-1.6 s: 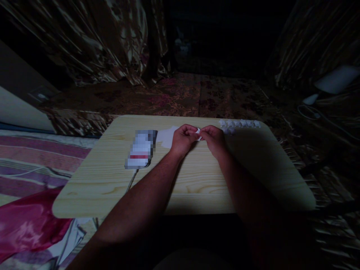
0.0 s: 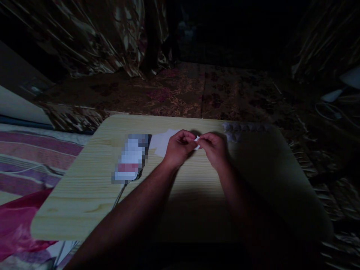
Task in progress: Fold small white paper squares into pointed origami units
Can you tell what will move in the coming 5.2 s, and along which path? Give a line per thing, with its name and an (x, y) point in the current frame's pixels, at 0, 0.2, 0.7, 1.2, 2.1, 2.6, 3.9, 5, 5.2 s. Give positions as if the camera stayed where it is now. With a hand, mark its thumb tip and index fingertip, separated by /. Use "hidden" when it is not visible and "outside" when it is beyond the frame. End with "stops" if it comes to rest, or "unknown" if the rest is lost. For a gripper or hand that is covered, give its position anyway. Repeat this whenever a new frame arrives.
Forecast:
folded white origami unit: (197, 142) (197, 142) (197, 143) (197, 142) (196, 142) (195, 141) (194, 139) (193, 139) (191, 137)
left hand: (201, 144)/(194, 139) (202, 144)/(195, 139) (202, 145)/(195, 139) (201, 145)/(195, 140) (199, 143)/(194, 139) (198, 144)/(193, 137) (196, 142)/(192, 136) (196, 140)/(192, 136) (192, 137)/(189, 133)

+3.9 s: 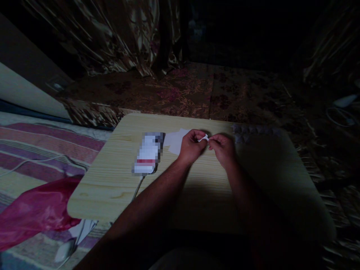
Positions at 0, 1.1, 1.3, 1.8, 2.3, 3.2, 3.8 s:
right hand: (209, 140)/(208, 141) (207, 141)/(209, 143) (206, 141)/(207, 141) (207, 142)/(209, 142) (208, 141)/(208, 142) (213, 137)/(213, 138) (213, 134)/(211, 138)

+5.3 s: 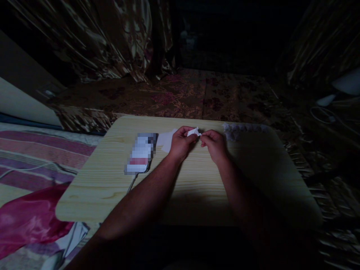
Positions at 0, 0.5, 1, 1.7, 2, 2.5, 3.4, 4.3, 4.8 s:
folded white origami unit: (194, 132) (194, 133) (196, 134) (199, 130) (199, 130) (197, 130) (199, 130) (233, 122) hidden
left hand: (198, 136)/(194, 131) (198, 136)/(194, 131) (199, 138)/(196, 131) (195, 134)/(193, 127) (195, 131)/(194, 128) (200, 136)/(195, 126) (197, 136)/(195, 125) (206, 143)/(207, 139) (206, 142)/(206, 139)
right hand: (201, 136)/(201, 137) (200, 138)/(201, 132) (197, 139)/(199, 130) (199, 135)/(203, 129) (199, 136)/(202, 130) (196, 137)/(201, 131) (197, 136)/(200, 132) (231, 126)/(234, 126) (249, 136)/(252, 137)

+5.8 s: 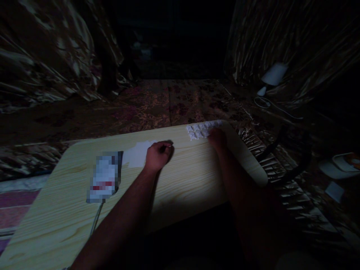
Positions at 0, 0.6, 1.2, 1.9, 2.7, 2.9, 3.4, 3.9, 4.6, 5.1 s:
white paper square: (138, 154) (138, 154) (138, 154) (151, 147) (154, 146) (155, 146) (155, 146) (155, 145) (155, 145) (160, 143)
left hand: (170, 147)/(170, 145) (170, 148)/(170, 145) (169, 148)/(170, 145) (145, 148)/(141, 142) (146, 150)/(138, 142) (146, 151)/(137, 143) (144, 152)/(139, 143) (144, 152)/(139, 143) (144, 151)/(139, 140) (148, 142)/(145, 139)
right hand: (211, 137)/(209, 135) (210, 136)/(208, 134) (203, 134)/(204, 131) (174, 144)/(172, 145) stops

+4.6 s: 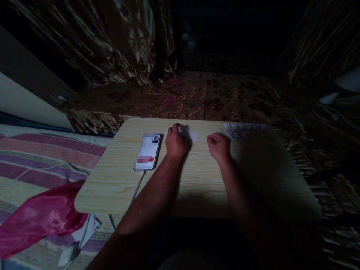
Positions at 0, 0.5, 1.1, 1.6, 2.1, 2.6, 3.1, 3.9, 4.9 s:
white paper square: (189, 134) (194, 133) (204, 140) (203, 142) (203, 137) (204, 137) (204, 136) (203, 140) (204, 137)
left hand: (182, 138)/(180, 126) (190, 131)/(187, 127) (199, 133)/(198, 132) (201, 134)/(199, 137) (198, 125)/(197, 128) stops
right hand: (209, 138)/(207, 139) (209, 137)/(207, 139) (209, 133)/(211, 138) (207, 134)/(209, 138) (208, 128)/(209, 132) (211, 128)/(211, 131) (211, 128)/(209, 130) (206, 134)/(205, 127) (205, 132)/(204, 134)

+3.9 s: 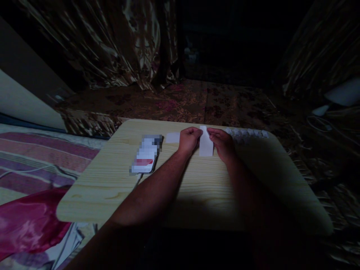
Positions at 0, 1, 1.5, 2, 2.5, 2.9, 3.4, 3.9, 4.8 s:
right hand: (209, 136)/(208, 129) (209, 134)/(207, 137) (206, 138)/(202, 135) (207, 138)/(202, 132) (208, 135)/(203, 130) (209, 136)/(206, 127) (210, 132)/(205, 131) (207, 134)/(206, 135) (208, 134)/(208, 133)

